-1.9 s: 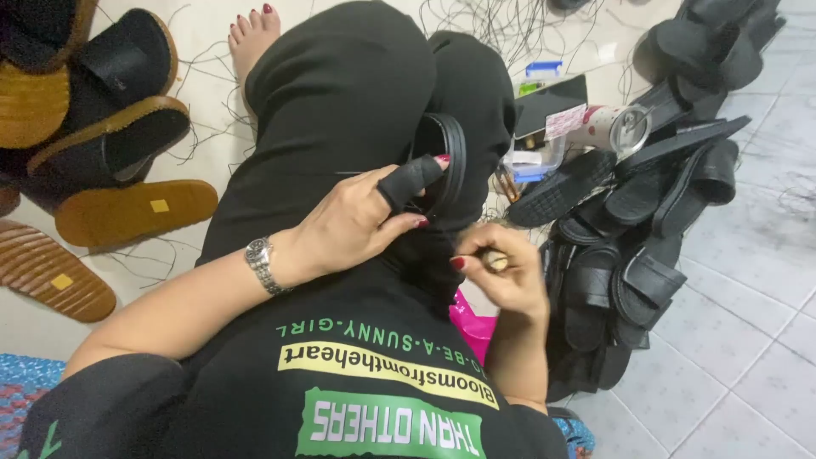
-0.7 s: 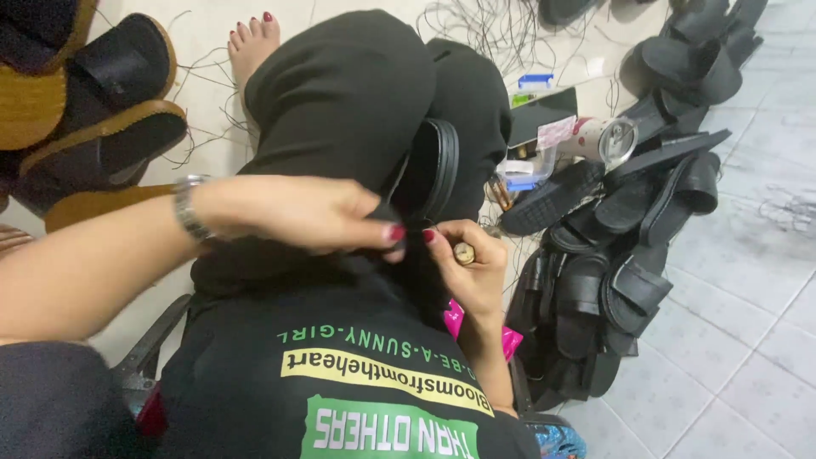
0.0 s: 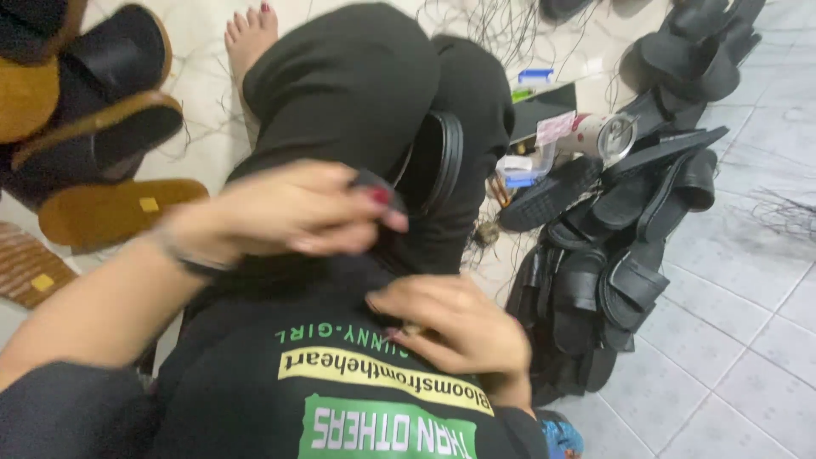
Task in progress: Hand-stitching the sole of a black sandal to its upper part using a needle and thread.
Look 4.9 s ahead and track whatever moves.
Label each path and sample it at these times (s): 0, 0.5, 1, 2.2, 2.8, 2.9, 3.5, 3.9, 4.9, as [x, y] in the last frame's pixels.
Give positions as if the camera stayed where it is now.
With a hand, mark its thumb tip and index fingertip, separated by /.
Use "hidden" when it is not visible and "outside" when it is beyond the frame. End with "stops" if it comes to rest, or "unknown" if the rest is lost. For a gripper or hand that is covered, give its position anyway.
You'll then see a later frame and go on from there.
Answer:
wooden-handled stitching awl: [411, 330] [473, 231] [468, 238] [450, 226] [452, 234] [454, 234] [471, 250] [493, 273] [506, 285]
black stitching thread: [393, 255] [375, 191] [384, 203] [384, 203] [399, 217] [417, 220] [418, 228] [430, 231] [397, 211]
left hand: [362, 201]/[373, 218] [346, 121]/[291, 97] [426, 185]/[425, 142] [417, 181]/[419, 145] [371, 243]/[367, 229] [376, 237]/[410, 217] [392, 250]/[402, 229] [407, 221]/[414, 183] [333, 154]/[326, 133]
right hand: [403, 317]/[383, 296] [463, 237]/[445, 203] [466, 251]/[443, 205] [440, 231]/[434, 205] [442, 240]/[449, 215] [445, 236]/[449, 211] [474, 258]/[443, 228] [448, 262]/[458, 251] [496, 266]/[493, 242]

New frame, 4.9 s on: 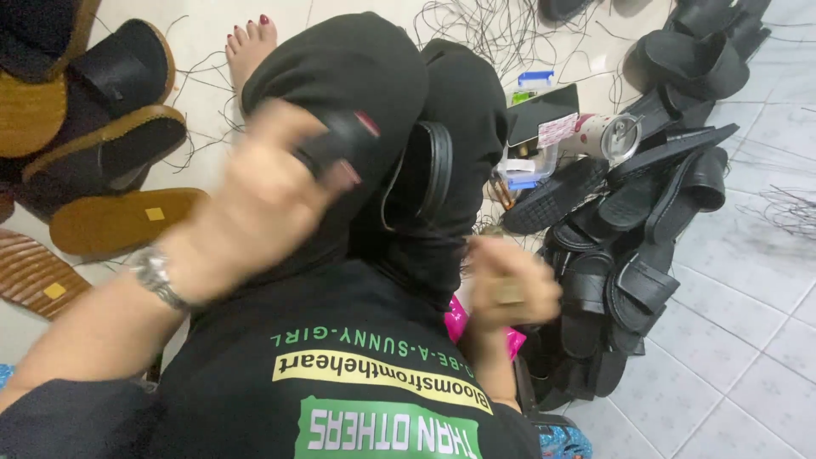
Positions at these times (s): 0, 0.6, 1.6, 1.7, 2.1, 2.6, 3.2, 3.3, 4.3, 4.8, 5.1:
wooden-handled stitching awl: [507, 293] [512, 229] [484, 239] [479, 243] [473, 237] [457, 237] [473, 237] [473, 237] [507, 290] [477, 253] [505, 233]
black stitching thread: [398, 219] [418, 162] [386, 193] [409, 218] [363, 192] [408, 220] [399, 208] [399, 206] [446, 241] [432, 236] [447, 230]
left hand: [334, 164]/[327, 143] [348, 185]/[360, 152] [353, 197]/[339, 160] [367, 241]/[363, 215] [152, 140]/[127, 119] [404, 216]/[430, 161] [379, 207]/[364, 206] [375, 219]/[361, 211] [393, 222]/[407, 199] [414, 211]/[413, 178] [404, 214]/[402, 199]
right hand: [498, 274]/[494, 250] [487, 207]/[498, 181] [473, 244]/[459, 213] [469, 244]/[452, 214] [474, 243]/[444, 205] [452, 245]/[439, 217] [411, 378]/[433, 382] [423, 407]/[433, 411] [495, 296]/[481, 251] [436, 263]/[442, 261] [477, 235]/[477, 226]

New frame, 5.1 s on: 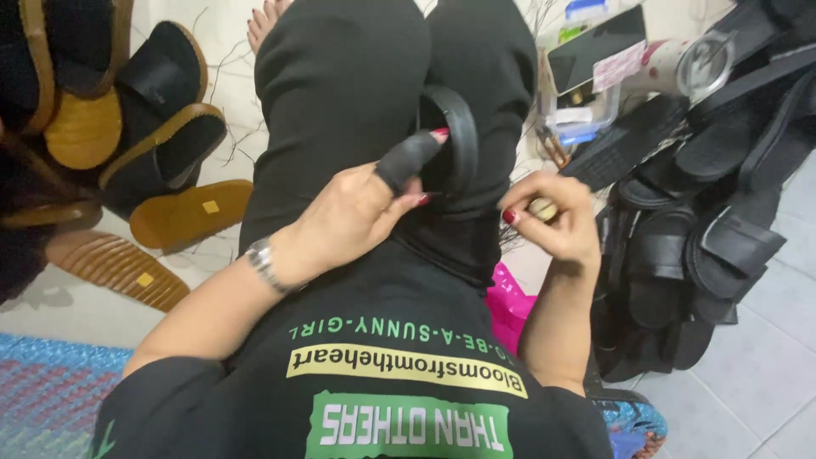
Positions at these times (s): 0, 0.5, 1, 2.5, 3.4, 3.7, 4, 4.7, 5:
black slide sandal: [449, 144] [438, 145] [438, 145] [454, 151] [451, 155] [445, 158] [443, 152] [432, 146] [432, 146]
wooden-handled stitching awl: [541, 209] [719, 265] [482, 235] [491, 224] [481, 212] [471, 213] [461, 204] stops
black stitching thread: [469, 212] [345, 136] [422, 204] [386, 196] [386, 196] [386, 196] [386, 196] [348, 167] [342, 159]
left hand: [418, 198]/[415, 182] [150, 63]/[124, 57] [408, 205]/[358, 217] [431, 162]/[419, 131] [432, 167]/[427, 121] [426, 174]/[425, 129] [421, 160]/[418, 121] [387, 221]/[401, 202] [408, 214]/[415, 194]
right hand: [509, 214]/[509, 204] [696, 243]/[749, 259] [447, 221]/[450, 209] [492, 228]/[462, 183] [477, 221]/[463, 196] [474, 210]/[459, 188] [460, 197]/[452, 180] [457, 209]/[449, 188] [463, 214]/[451, 192]

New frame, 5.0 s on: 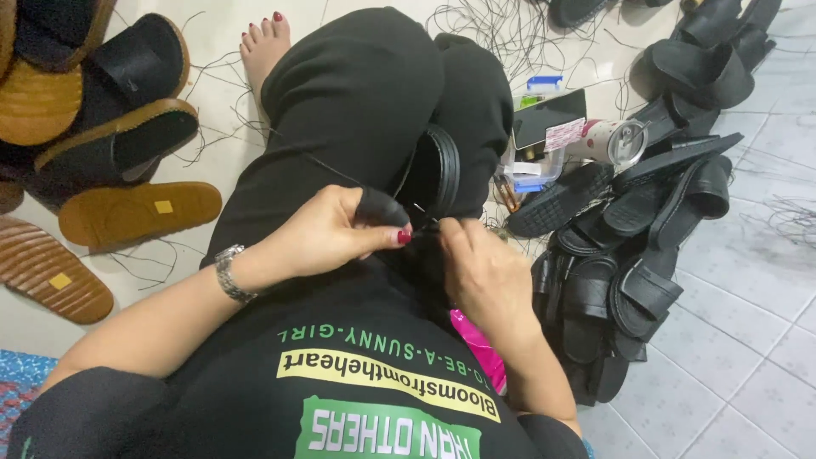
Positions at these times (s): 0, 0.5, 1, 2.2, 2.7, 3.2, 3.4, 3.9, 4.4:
wooden-handled stitching awl: [450, 231] [468, 240] [455, 239] [440, 226] [497, 284] [481, 262] [507, 259] [470, 275] [508, 263]
black stitching thread: [344, 176] [356, 176] [352, 183] [389, 201] [442, 237] [436, 240] [445, 238] [406, 224] [428, 229]
left hand: [404, 234]/[410, 216] [399, 230]/[400, 220] [396, 239]/[395, 240] [390, 222]/[391, 211] [397, 222]/[408, 194] [410, 221]/[411, 197] [410, 219]/[410, 210] [370, 206]/[333, 194] [381, 214]/[382, 205]
right hand: [452, 240]/[443, 219] [469, 247]/[440, 219] [450, 239]/[443, 209] [440, 229]/[439, 216] [473, 286]/[471, 245] [444, 262]/[449, 261] [470, 257]/[476, 260] [472, 240]/[477, 244] [481, 238]/[497, 206]

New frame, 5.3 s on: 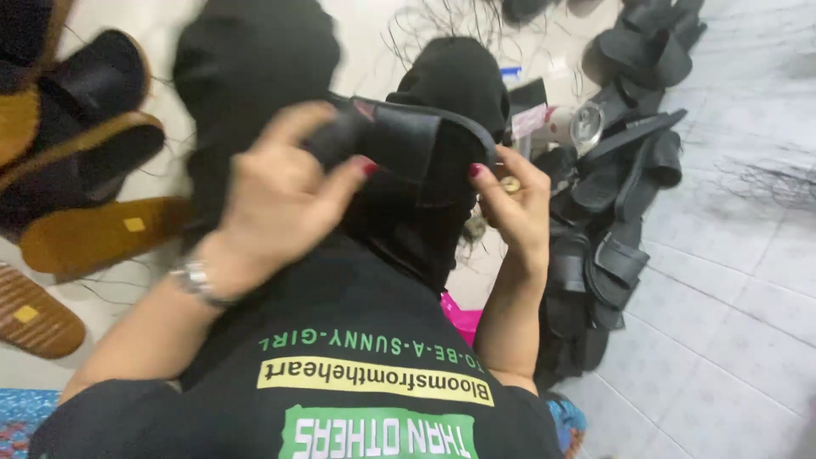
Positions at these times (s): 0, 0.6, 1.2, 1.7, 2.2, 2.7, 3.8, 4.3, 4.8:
black slide sandal: [418, 147] [418, 129] [402, 152] [417, 156] [409, 161] [407, 161] [395, 160] [395, 160] [403, 167]
wooden-handled stitching awl: [510, 185] [477, 178] [464, 227] [449, 216] [442, 216] [439, 219] [416, 220] [421, 223] [460, 264]
black stitching thread: hidden hidden [351, 175] [371, 198] [371, 198] [371, 198] [370, 203] [390, 212] [413, 236]
left hand: [358, 171]/[330, 180] [410, 202]/[405, 185] [89, 39]/[81, 14] [397, 164]/[386, 143] [404, 160]/[400, 132] [397, 175]/[394, 138] [368, 228]/[327, 227] [370, 225]/[374, 206] [385, 214]/[388, 189]
right hand: [472, 171]/[477, 151] [448, 162]/[463, 137] [455, 240]/[442, 197] [445, 219]/[424, 188] [438, 222]/[418, 192] [440, 229]/[423, 194] [409, 229]/[411, 203] [424, 230]/[418, 210] [422, 257]/[425, 250]

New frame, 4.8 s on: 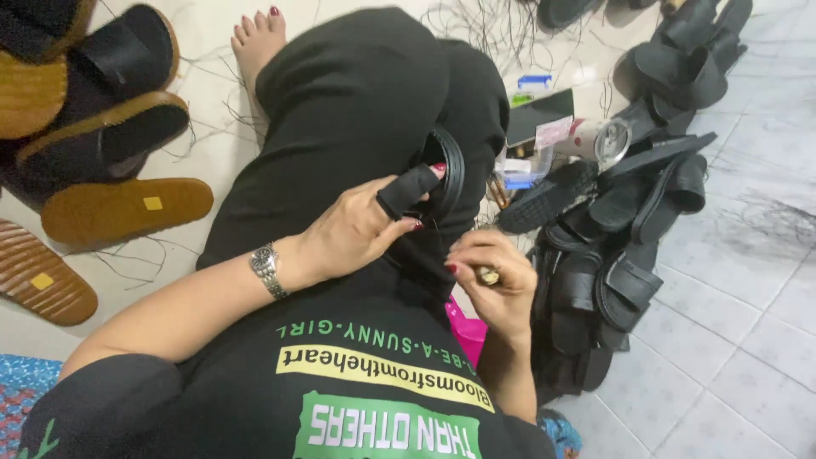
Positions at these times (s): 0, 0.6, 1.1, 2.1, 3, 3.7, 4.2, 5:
wooden-handled stitching awl: [486, 274] [497, 246] [717, 295] [462, 252] [489, 243] [482, 238] [465, 236] [442, 215]
black stitching thread: [440, 242] [426, 217] [396, 170] [423, 218] [386, 181] [399, 196] stops
left hand: [415, 218]/[420, 194] [406, 240]/[386, 224] outside/[75, 3] [413, 192]/[365, 210] [143, 43]/[124, 21] [429, 170]/[421, 152] [427, 181]/[414, 153] [420, 171]/[418, 142]
right hand: [448, 264]/[451, 257] [472, 248]/[460, 242] [709, 270]/[734, 272] [431, 234]/[430, 240] [475, 258]/[463, 221] [480, 248]/[455, 201] [462, 245]/[452, 210] [436, 217]/[440, 201]

